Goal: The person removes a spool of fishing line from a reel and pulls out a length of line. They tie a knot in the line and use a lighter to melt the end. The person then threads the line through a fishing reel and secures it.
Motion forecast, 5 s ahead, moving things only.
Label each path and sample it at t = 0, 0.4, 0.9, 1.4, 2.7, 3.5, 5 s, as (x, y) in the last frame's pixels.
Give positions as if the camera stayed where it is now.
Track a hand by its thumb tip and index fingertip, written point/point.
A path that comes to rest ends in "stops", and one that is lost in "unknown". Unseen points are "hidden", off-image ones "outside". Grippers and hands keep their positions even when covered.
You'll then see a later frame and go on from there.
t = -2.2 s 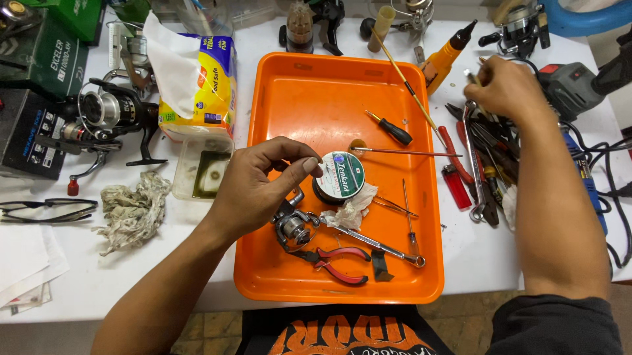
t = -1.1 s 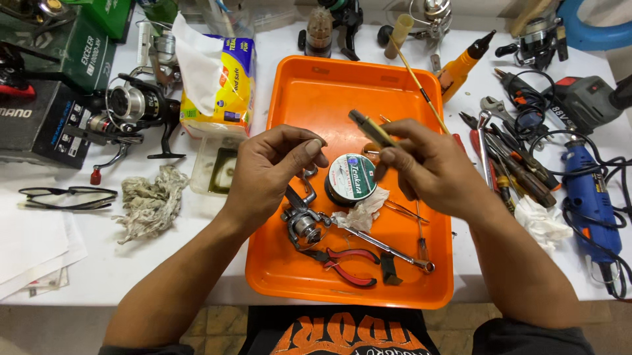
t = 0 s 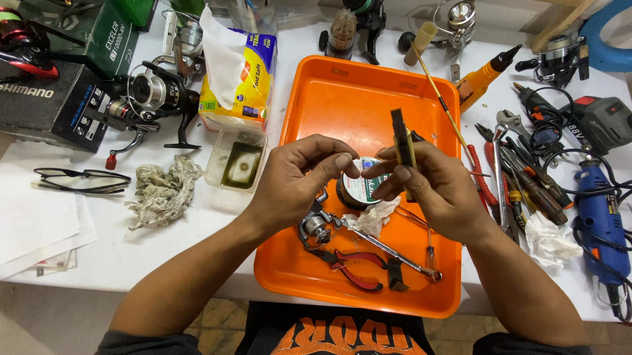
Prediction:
yellow utility knife: (406, 155) (393, 178) (383, 184) (382, 184) (396, 180) (394, 181) (386, 178)
thin strand of fishing line: (357, 161) (359, 164) (357, 165) (355, 162) (354, 172) (358, 175) (353, 166)
left hand: (350, 157)/(357, 153) (353, 163)/(361, 162) (353, 164)/(358, 160) (353, 164)/(357, 157) (354, 173)/(355, 168) (357, 174)/(360, 169) (352, 170)/(356, 166)
right hand: (397, 171)/(378, 159) (402, 179)/(368, 150) (394, 192)/(363, 159) (386, 188)/(363, 160) (389, 179)/(354, 169) (391, 190)/(381, 149) (388, 183)/(359, 160)

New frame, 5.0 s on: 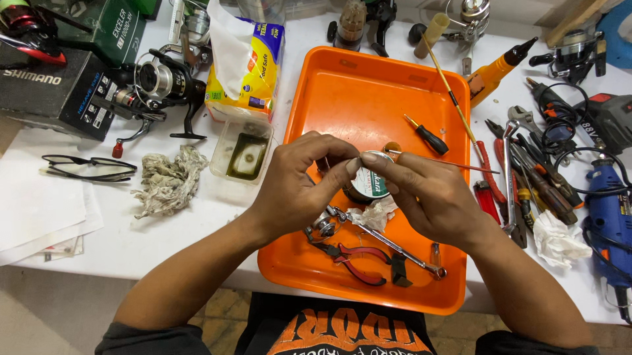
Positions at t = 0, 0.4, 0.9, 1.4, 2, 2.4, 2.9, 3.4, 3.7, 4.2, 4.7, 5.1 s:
yellow utility knife: (393, 173) (408, 202) (413, 218) (408, 232) (408, 233) (407, 233) (405, 232) (406, 232) (406, 236) (406, 236) (399, 239) (397, 245)
thin strand of fishing line: (359, 160) (376, 182) hidden hidden hidden hidden hidden hidden hidden hidden hidden hidden
left hand: (359, 163)/(362, 159) (373, 184)/(373, 184) (372, 185)/(367, 195) (372, 191)/(365, 199) (373, 190)/(366, 200) (372, 192)/(365, 200) (367, 194)/(364, 194) (367, 209)/(376, 193) (365, 213)/(378, 192) (372, 213)/(377, 192) (369, 203)/(375, 187) (367, 209)/(376, 193)
right hand: (394, 178)/(365, 154) (412, 208)/(391, 174) (414, 228)/(410, 209) (401, 234)/(398, 204) (398, 234)/(395, 208) (399, 234)/(396, 207) (398, 235)/(394, 212) (397, 236)/(394, 212) (398, 238)/(396, 213) (396, 239)/(393, 212) (392, 242)/(386, 203) (392, 250)/(384, 206)

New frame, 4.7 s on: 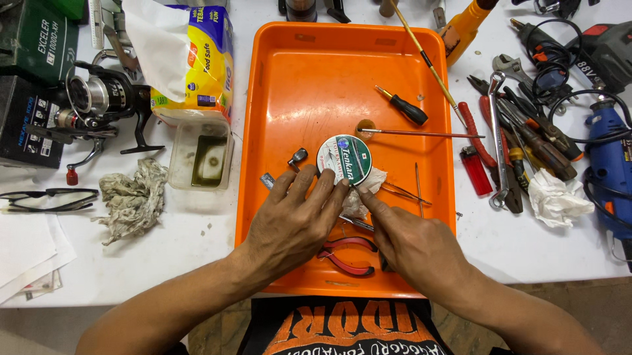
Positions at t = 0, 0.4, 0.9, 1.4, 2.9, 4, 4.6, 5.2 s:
yellow utility knife: (380, 225) (379, 230) (379, 220) (379, 221) (447, 159) (518, 87) (509, 102) (492, 131)
thin strand of fishing line: hidden hidden hidden hidden hidden (288, 121) (321, 109) (366, 146)
left hand: (335, 197)/(341, 177) (334, 203)/(343, 183) (337, 204)/(340, 184) (337, 206)/(340, 184) (340, 186)/(334, 190) (283, 118)/(277, 123) (317, 113)/(311, 103) (279, 159)/(279, 148)
right hand: (374, 228)/(362, 188) (376, 236)/(361, 191) (379, 223)/(363, 189) (378, 225)/(363, 189) (439, 160)/(445, 137) (517, 94)/(513, 82) (423, 106)/(429, 56) (374, 150)/(366, 143)

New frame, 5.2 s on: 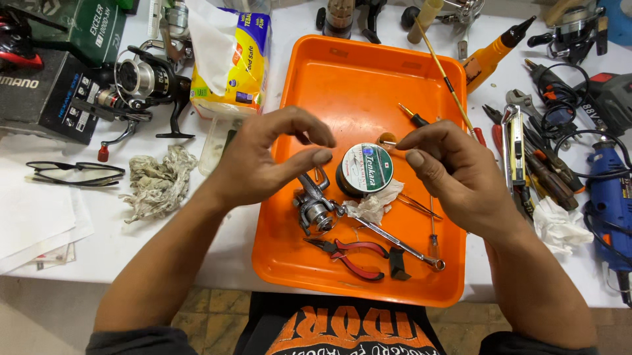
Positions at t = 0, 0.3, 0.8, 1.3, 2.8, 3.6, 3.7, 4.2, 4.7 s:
thin strand of fishing line: (403, 152) (408, 179) (418, 195) (404, 204) (377, 197) (369, 226) stops
left hand: (327, 153)/(328, 144) (306, 216)/(325, 152) (384, 249)/(396, 199) (387, 225)/(389, 225) (341, 219)/(328, 215) (367, 230)/(350, 226) (366, 229)/(349, 224) (368, 241)/(364, 225) (364, 231)/(373, 229)
right hand: (411, 156)/(401, 149) (422, 177)/(406, 153) (434, 189)/(422, 184) (431, 180)/(421, 176) (433, 177)/(424, 189) (370, 221)/(370, 203) (373, 224)/(366, 214) (371, 219)/(367, 216) (377, 231)/(371, 234)

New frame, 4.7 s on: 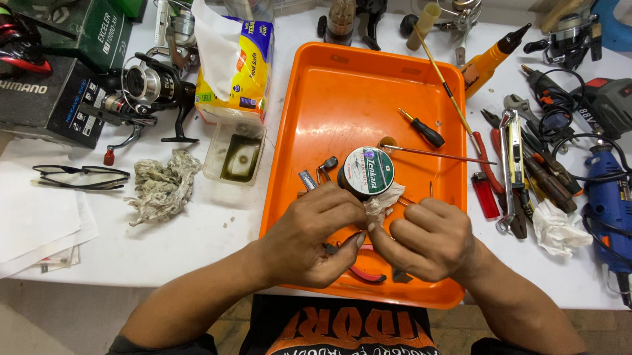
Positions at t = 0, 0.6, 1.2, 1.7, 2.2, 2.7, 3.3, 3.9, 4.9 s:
thin strand of fishing line: (368, 228) (373, 230) (383, 226) (389, 206) (394, 205) (386, 201) (370, 212) (371, 222) (369, 227)
left hand: (366, 232)/(375, 230) (364, 231)/(381, 229) (363, 238)/(372, 232) (371, 245)/(389, 208) (372, 261)/(394, 203) (368, 246)/(380, 189) (356, 217)/(341, 150) (359, 224)/(364, 178) (362, 227)/(363, 180)
right hand: (379, 232)/(373, 236) (389, 248)/(375, 243) (394, 223)/(386, 231) (388, 204)/(388, 203) (390, 208)/(398, 203) (391, 209)/(395, 203) (380, 218)/(382, 214) (374, 222)/(380, 217) (374, 225)/(370, 225)

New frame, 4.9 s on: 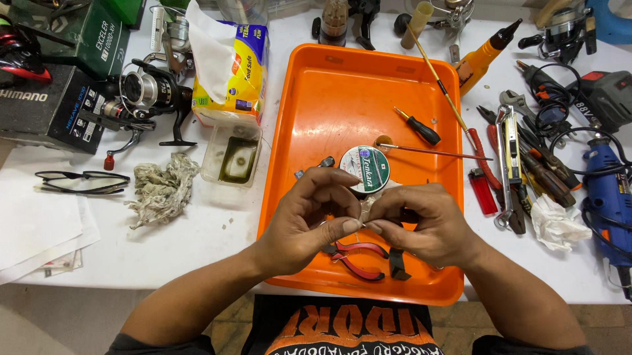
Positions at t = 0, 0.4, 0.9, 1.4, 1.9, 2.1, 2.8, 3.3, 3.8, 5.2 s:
thin strand of fishing line: (363, 224) (355, 224) (357, 219) (360, 224) (362, 229) (367, 231) (378, 209) (366, 224) (365, 229) (352, 227)
left hand: (357, 224)/(357, 178) (345, 225)/(365, 201) (344, 217)/(357, 192) (353, 220)/(362, 193) (350, 224)/(358, 189) (352, 219)/(358, 187) (316, 218)/(332, 173) (362, 226)/(354, 226) (362, 231)/(357, 234) (343, 229)/(349, 216)
right hand: (369, 222)/(365, 222) (358, 219)/(356, 218) (365, 223)/(362, 216) (362, 229)/(359, 224) (367, 231)/(362, 229) (373, 244)/(365, 236) (384, 210)/(381, 209) (375, 223)/(370, 224) (367, 231)/(369, 230) (362, 225)/(358, 227)

